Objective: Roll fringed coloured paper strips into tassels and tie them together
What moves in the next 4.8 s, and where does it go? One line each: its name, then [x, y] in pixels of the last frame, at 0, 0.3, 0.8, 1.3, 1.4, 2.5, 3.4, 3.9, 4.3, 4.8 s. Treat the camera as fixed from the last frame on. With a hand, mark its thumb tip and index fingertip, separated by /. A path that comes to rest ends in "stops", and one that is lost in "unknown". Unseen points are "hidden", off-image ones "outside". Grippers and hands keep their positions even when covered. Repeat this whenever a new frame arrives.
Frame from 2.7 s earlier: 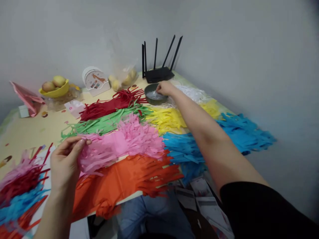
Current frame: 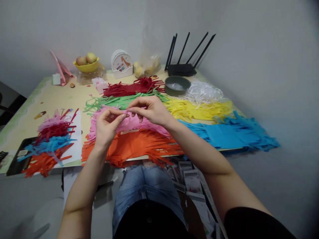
pink fringed paper tassel: [122, 120] [118, 120] [88, 121] [52, 118] [55, 119] stops
yellow fringed paper strip: [199, 110] [199, 110] [199, 110] [199, 110] [199, 110] [206, 104] [203, 93] [176, 74] [158, 85] [122, 107]
left hand: [128, 115]/[123, 114] [127, 113]/[125, 115] [89, 103]/[86, 106] [77, 116]/[69, 117] [82, 112]/[76, 113] [203, 109]/[199, 108] [202, 84]/[200, 84] [174, 59]/[173, 62] unknown
right hand: [126, 112]/[126, 112] [125, 111]/[125, 113] [125, 108]/[123, 102] [157, 108]/[154, 108] [171, 101]/[168, 102] [215, 111]/[212, 110] [205, 99]/[199, 94] unknown

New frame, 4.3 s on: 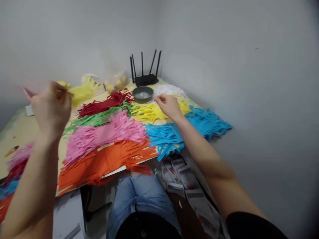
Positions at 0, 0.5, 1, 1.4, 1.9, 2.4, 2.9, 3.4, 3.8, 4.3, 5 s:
yellow fringed paper strip: [120, 102] [63, 144] [63, 157] [61, 163] [62, 164] [75, 156] [74, 154] [81, 153] [75, 155] [82, 158] [94, 159]
right hand: [154, 101]/[152, 102] [99, 122]/[98, 125] [100, 137]/[108, 136] [111, 133]/[102, 136] [103, 141]/[106, 141] [106, 141]/[113, 141] [107, 140]/[108, 137] [106, 137]/[109, 140] [109, 137]/[110, 137] [123, 142]/[112, 147] [118, 148]/[118, 147]

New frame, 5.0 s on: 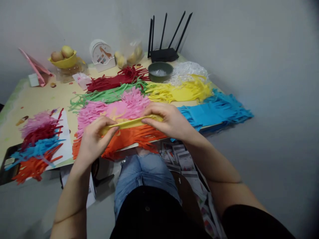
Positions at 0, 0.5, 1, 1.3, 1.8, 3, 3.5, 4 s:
yellow fringed paper strip: [130, 123] [129, 124] [128, 124] [129, 125] [127, 130] [117, 99] [105, 91] [113, 92]
left hand: [118, 128]/[117, 127] [116, 129]/[117, 129] [119, 130]/[117, 128] [118, 130]/[118, 127] [116, 134]/[119, 134] [110, 92]/[112, 90] [100, 75]/[98, 76] [112, 79]/[110, 81]
right hand: [142, 120]/[141, 119] [143, 123]/[137, 123] [140, 123]/[136, 121] [139, 124]/[136, 122] [140, 129]/[136, 130] [109, 91]/[110, 92] unknown

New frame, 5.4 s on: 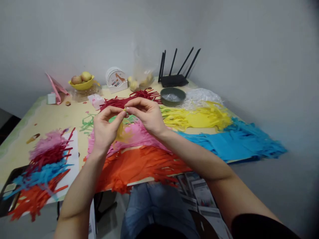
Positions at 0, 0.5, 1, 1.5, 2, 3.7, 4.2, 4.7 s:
yellow fringed paper strip: [123, 123] [134, 124] [153, 107] [163, 101] [152, 102] [47, 145] stops
left hand: [127, 112]/[125, 113] [140, 108]/[135, 107] [151, 98]/[149, 93] [163, 98]/[157, 95] [154, 98]/[150, 97] [72, 136]/[66, 139] [144, 112]/[146, 110] [197, 122]/[195, 118]
right hand: [125, 109]/[126, 108] [137, 106]/[136, 102] [156, 95]/[151, 95] [163, 90]/[160, 98] [151, 88]/[152, 97] [127, 191]/[120, 173] [145, 178]/[138, 165] [212, 119]/[206, 119]

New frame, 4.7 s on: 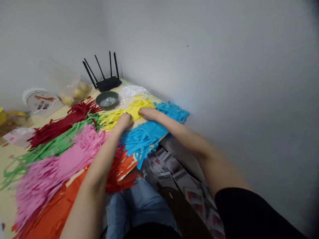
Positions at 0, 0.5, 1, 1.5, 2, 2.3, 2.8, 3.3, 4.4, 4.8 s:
yellow fringed paper strip: [134, 113] [134, 112] [131, 112] [106, 102] [76, 134] [29, 184] [36, 177] [39, 198] [48, 204] [39, 218]
left hand: [133, 122]/[131, 119] [131, 117]/[131, 117] [125, 108]/[126, 108] [90, 105]/[91, 104] unknown
right hand: [142, 115]/[139, 116] [144, 114]/[142, 114] [132, 122]/[128, 120] [128, 107]/[130, 104] [124, 114]/[127, 117] [26, 194]/[13, 180] [20, 188]/[34, 186] [40, 205]/[43, 192] [63, 197]/[61, 199] [49, 219]/[38, 203]

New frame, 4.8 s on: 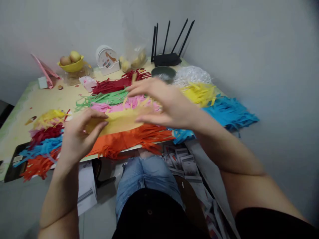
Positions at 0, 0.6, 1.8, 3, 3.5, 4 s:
yellow fringed paper strip: [121, 120] [124, 118] [129, 120] [130, 127] [129, 126] [129, 129]
left hand: [106, 124]/[106, 119] [115, 122]/[109, 128] [116, 127]/[112, 122] [118, 130]/[120, 127] [120, 129]/[120, 126] [117, 132]/[120, 134]
right hand: [138, 118]/[132, 106] [133, 118]/[142, 116] [142, 118]/[141, 117] [138, 127]/[133, 125] [140, 124]/[135, 125] [145, 130]/[138, 132]

